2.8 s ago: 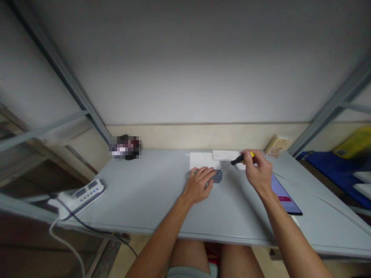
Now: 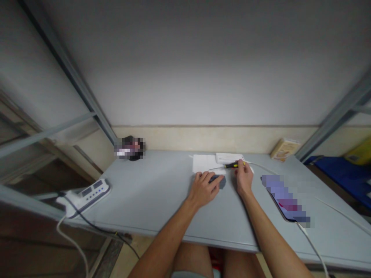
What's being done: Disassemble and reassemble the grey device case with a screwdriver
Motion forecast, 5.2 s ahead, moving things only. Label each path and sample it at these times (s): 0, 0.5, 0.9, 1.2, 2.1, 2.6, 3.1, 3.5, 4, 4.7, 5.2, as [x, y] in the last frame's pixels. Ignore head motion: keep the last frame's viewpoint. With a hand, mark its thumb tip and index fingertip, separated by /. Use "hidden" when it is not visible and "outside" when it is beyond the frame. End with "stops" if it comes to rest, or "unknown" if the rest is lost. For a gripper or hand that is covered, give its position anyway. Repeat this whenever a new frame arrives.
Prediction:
black and yellow screwdriver: [231, 165] [234, 166] [234, 165] [233, 166] [234, 166] [234, 166] [236, 165] [245, 178] [246, 205] [248, 209] [247, 209]
left hand: [217, 183]/[222, 177] [218, 185]/[222, 179] [218, 186]/[223, 177] [219, 182]/[223, 175] [213, 172]/[217, 176] [204, 169]/[209, 172] [203, 170]/[207, 173] [201, 172]/[205, 172] [202, 183]/[205, 174] [202, 194]/[207, 194] [200, 193]/[203, 196]
right hand: [240, 158]/[235, 162] [244, 160]/[239, 165] [243, 160]/[239, 164] [243, 160]/[238, 165] [244, 160]/[238, 164] [244, 161]/[239, 165] [244, 162]/[240, 165] [251, 176]/[250, 176] [244, 203]/[241, 203] [248, 206]/[246, 209] [248, 207]/[245, 209]

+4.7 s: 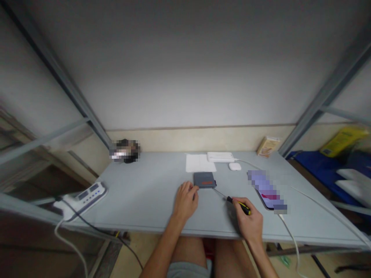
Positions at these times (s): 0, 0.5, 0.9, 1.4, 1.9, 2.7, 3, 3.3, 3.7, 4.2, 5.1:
black and yellow screwdriver: [234, 202] [234, 202] [231, 202] [228, 203] [228, 204] [236, 198] [242, 193] [237, 194] [236, 197] [230, 193] [229, 198]
grey device case: [204, 180] [204, 180] [204, 180] [204, 180] [204, 180] [204, 180] [205, 179] [204, 182] [199, 185] stops
left hand: [194, 192]/[199, 191] [192, 191]/[195, 193] [192, 191]/[194, 193] [197, 195]/[201, 189] [197, 192]/[199, 193] [193, 164]/[196, 164] [200, 177]/[199, 171] [196, 180]/[198, 174] [192, 175]/[201, 173] [195, 172]/[199, 173] [197, 176]/[199, 174]
right hand: [234, 199]/[232, 202] [233, 200]/[232, 202] [232, 201]/[230, 203] [228, 203]/[225, 202] [227, 203]/[226, 203] [235, 197]/[240, 198] [239, 196]/[246, 195] [239, 196]/[241, 193] [246, 196]/[241, 194] [236, 196]/[234, 191] [238, 196]/[234, 194]

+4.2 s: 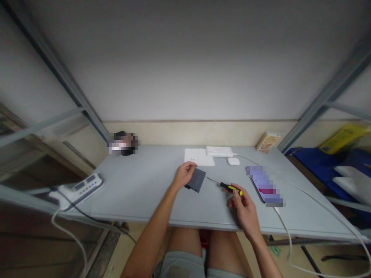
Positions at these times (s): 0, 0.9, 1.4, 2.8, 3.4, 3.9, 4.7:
black and yellow screwdriver: [227, 187] [226, 191] [223, 193] [222, 194] [224, 192] [227, 191] [228, 187]
left hand: [193, 166]/[196, 167] [194, 170]/[196, 168] [194, 169]/[197, 168] [187, 161]/[189, 161] [199, 175]/[203, 174] [199, 175]/[203, 175] [192, 160]/[193, 160]

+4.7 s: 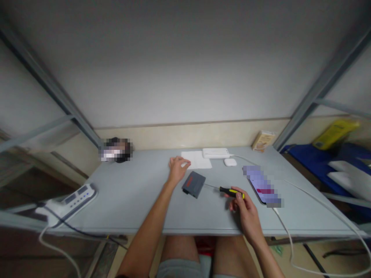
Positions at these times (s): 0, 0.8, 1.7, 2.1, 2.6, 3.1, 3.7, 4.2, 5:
black and yellow screwdriver: [226, 191] [230, 204] [224, 185] [224, 177] [223, 171] [220, 160] [217, 170] stops
grey device case: [194, 184] [194, 184] [213, 187] [212, 183] [212, 175] stops
left hand: [189, 164]/[190, 164] [185, 194]/[190, 185] [206, 184]/[209, 186] [190, 183]/[195, 183] [183, 187]/[190, 187] [195, 189]/[198, 180] [203, 195]/[204, 181] stops
right hand: [236, 192]/[232, 189] [237, 194]/[232, 199] [213, 191]/[218, 181] [216, 187]/[214, 178] [216, 178]/[214, 172] [220, 162]/[222, 159] [214, 163]/[213, 168] stops

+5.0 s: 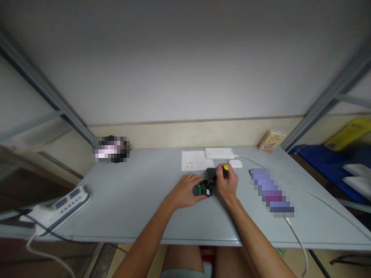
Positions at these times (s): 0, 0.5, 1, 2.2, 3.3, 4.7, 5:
black and yellow screwdriver: [222, 172] [217, 168] [216, 169] stops
right hand: [218, 166]/[217, 170] [214, 165]/[211, 163] [214, 167]/[215, 162] [220, 164]/[217, 159] [218, 164]/[217, 160] [217, 165]/[217, 163] [218, 165]/[216, 160]

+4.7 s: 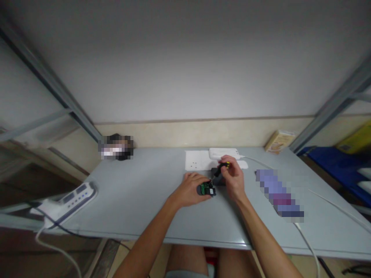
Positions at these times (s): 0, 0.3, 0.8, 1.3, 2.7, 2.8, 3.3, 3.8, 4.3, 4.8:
right hand: [223, 165]/[222, 163] [224, 164]/[222, 159] [219, 166]/[222, 162] [221, 166]/[223, 160] [220, 165]/[224, 161] [221, 165]/[224, 160] [222, 164]/[224, 157] [224, 164]/[222, 160] [214, 165]/[214, 162] [217, 159]/[214, 155]

